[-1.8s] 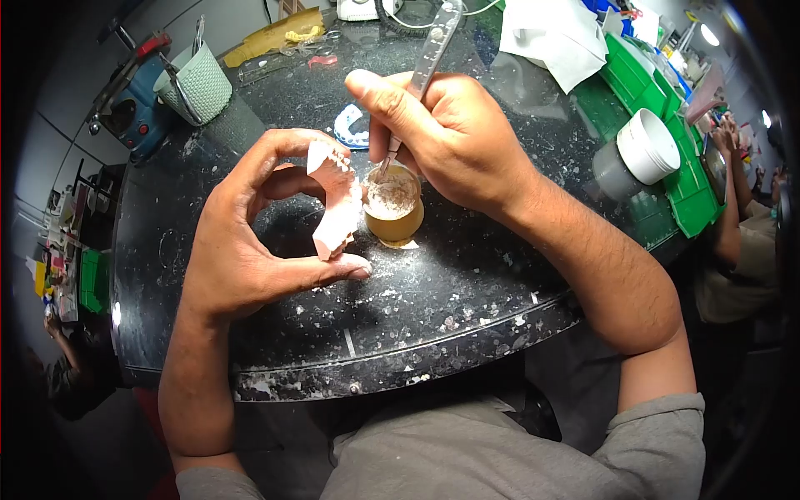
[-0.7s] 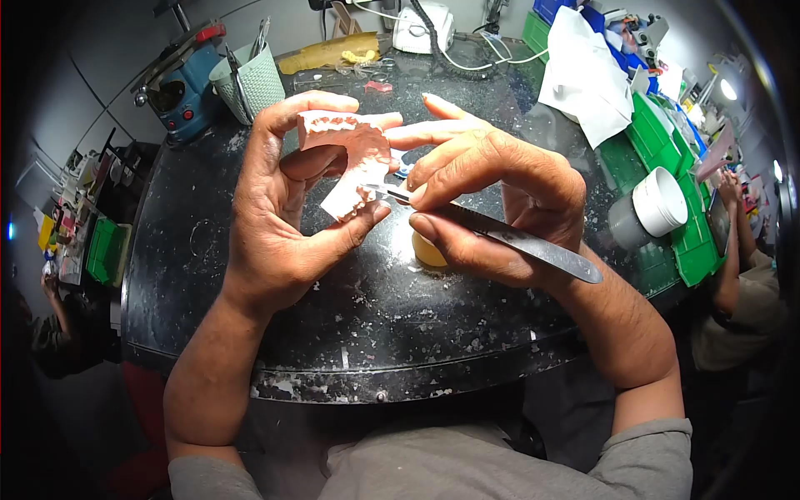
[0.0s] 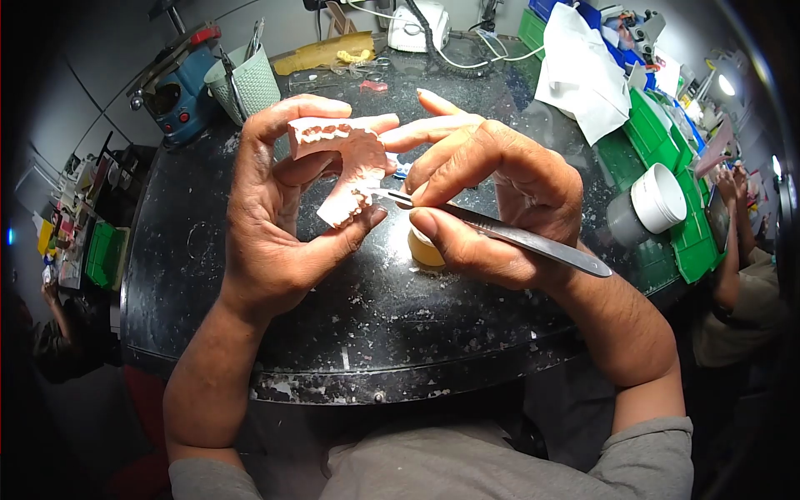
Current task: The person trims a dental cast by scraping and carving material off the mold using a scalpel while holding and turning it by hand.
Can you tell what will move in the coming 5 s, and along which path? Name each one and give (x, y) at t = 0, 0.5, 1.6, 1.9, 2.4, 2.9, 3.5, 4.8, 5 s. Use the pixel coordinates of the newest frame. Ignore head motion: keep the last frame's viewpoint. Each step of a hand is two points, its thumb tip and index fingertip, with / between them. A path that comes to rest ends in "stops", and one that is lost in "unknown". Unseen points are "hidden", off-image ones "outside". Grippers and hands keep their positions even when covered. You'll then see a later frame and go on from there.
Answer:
metal scalpel: (488, 226) (488, 228) (487, 236) (485, 236) (486, 230) (486, 234) (482, 234) (494, 242) (486, 243)

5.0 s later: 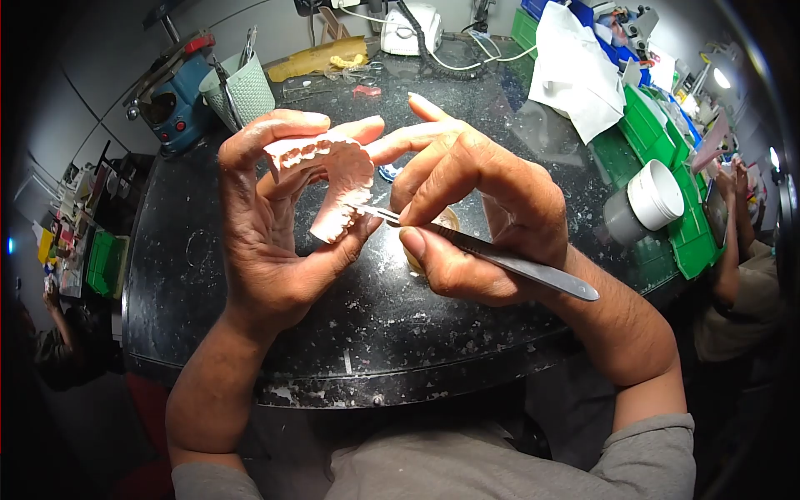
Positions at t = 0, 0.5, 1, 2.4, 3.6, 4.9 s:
pink dental cast: (348, 177) (346, 179) (348, 181) (337, 186) stops
metal scalpel: (476, 247) (477, 255) (478, 257) (524, 150) (412, 286) (417, 291)
left hand: (372, 226)/(299, 115) (372, 228)/(293, 116) (371, 229)/(295, 118) (275, 190)/(365, 148) (262, 244)/(340, 128) (256, 288)/(331, 130)
right hand: (420, 231)/(421, 223) (422, 234)/(422, 234) (426, 235)/(422, 232) (457, 123)/(424, 89) (375, 271)/(367, 266) (378, 267)/(373, 269)

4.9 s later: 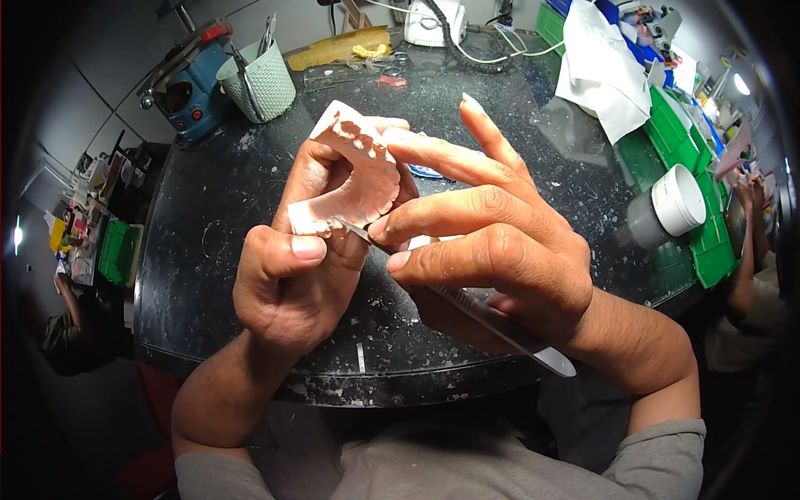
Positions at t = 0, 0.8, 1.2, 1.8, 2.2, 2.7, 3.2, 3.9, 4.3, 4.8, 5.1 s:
pink dental cast: (370, 185) (366, 218) (367, 217) (346, 250) (347, 256) (349, 256) (393, 190) (396, 191) (393, 196) (391, 197) (400, 183)
metal scalpel: (451, 295) (555, 276) (535, 217) (495, 246) (478, 272) (488, 273) (512, 268) (489, 265) (485, 273) (504, 274) (543, 202)
left hand: (279, 290)/(363, 120) (284, 188)/(374, 177) (309, 155)/(394, 182) (309, 172)/(396, 159) (319, 180)/(390, 172) (323, 179)/(392, 170) (341, 170)/(370, 123) (323, 185)/(359, 131) (318, 194)/(358, 136) (319, 201)/(353, 134) (362, 213)/(361, 140)
right hand: (409, 267)/(407, 272) (535, 258)/(455, 103) (511, 187)/(482, 101) (432, 231)/(430, 198) (415, 249)/(409, 235) (425, 242)/(420, 233) (443, 233)/(471, 213) (428, 236)/(428, 224) (427, 248)/(426, 240) (438, 236)/(450, 220) (471, 181)/(498, 142)

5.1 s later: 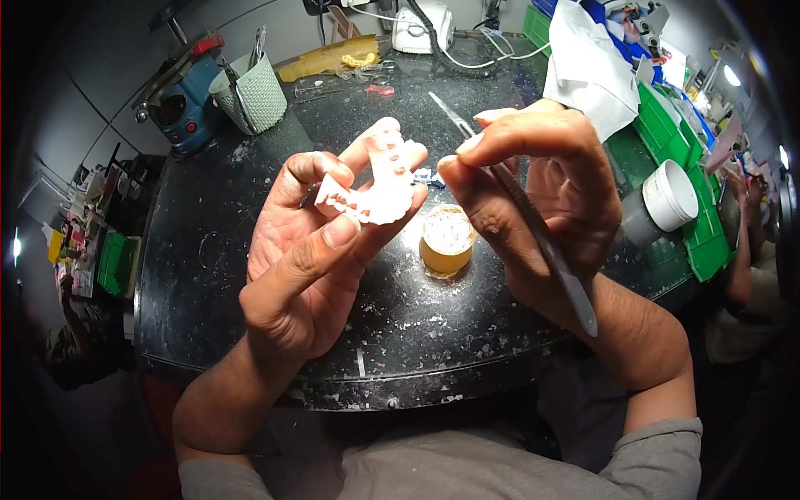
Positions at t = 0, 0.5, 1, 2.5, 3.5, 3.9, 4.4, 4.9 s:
pink dental cast: (382, 194) (376, 178) (382, 165) (357, 167) (357, 168) (358, 169) (360, 172) (360, 175)
metal scalpel: (521, 206) (509, 205) (474, 217) (480, 258) (477, 262) (486, 260) (489, 263) (487, 267)
left hand: (347, 223)/(345, 153) (336, 185)/(331, 132) (336, 205)/(330, 143) (362, 220)/(282, 93) (357, 221)/(285, 94) (362, 224)/(281, 97) (368, 225)/(276, 102) (375, 231)/(279, 118)
right hand: (452, 188)/(474, 151) (425, 203)/(424, 169) (415, 208)/(407, 164) (429, 226)/(403, 228) (427, 233)/(401, 235) (422, 230)/(408, 230) stops

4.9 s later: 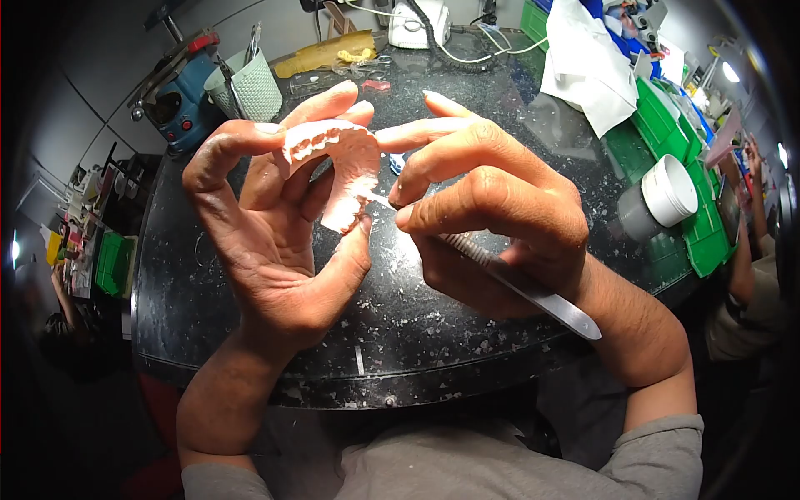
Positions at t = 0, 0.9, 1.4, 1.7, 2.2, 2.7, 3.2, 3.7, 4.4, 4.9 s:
right hand: (420, 228)/(405, 228) (420, 230)/(415, 228) (419, 225)/(417, 229) (421, 229)/(419, 231) (417, 234)/(410, 234) (428, 234)/(406, 234) (423, 239)/(414, 234) (429, 240)/(425, 233) (432, 224)/(432, 230) (434, 228)/(435, 219)

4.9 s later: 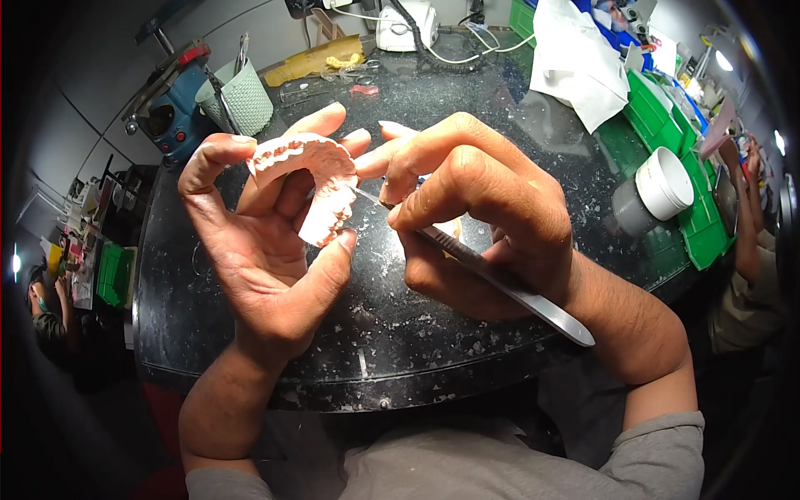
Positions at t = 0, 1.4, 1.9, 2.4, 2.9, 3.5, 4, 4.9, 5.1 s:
pink dental cast: (332, 179) (333, 177) (334, 177) (336, 177) (339, 179) (337, 175) (335, 170) (338, 164) (352, 167)
left hand: (344, 239)/(245, 117) (341, 238)/(249, 104) (339, 239)/(255, 107) (340, 240)/(256, 108) (343, 238)/(257, 107) (346, 231)/(258, 100) (344, 225)/(258, 101) (339, 218)/(265, 99) (346, 225)/(294, 106)
right hand: (414, 234)/(412, 226) (406, 236)/(421, 222) (416, 239)/(407, 222) (411, 234)/(405, 220) (422, 235)/(409, 219) (407, 235)/(395, 226) (405, 238)/(392, 224) (405, 220)/(391, 209) (400, 221)/(388, 216)

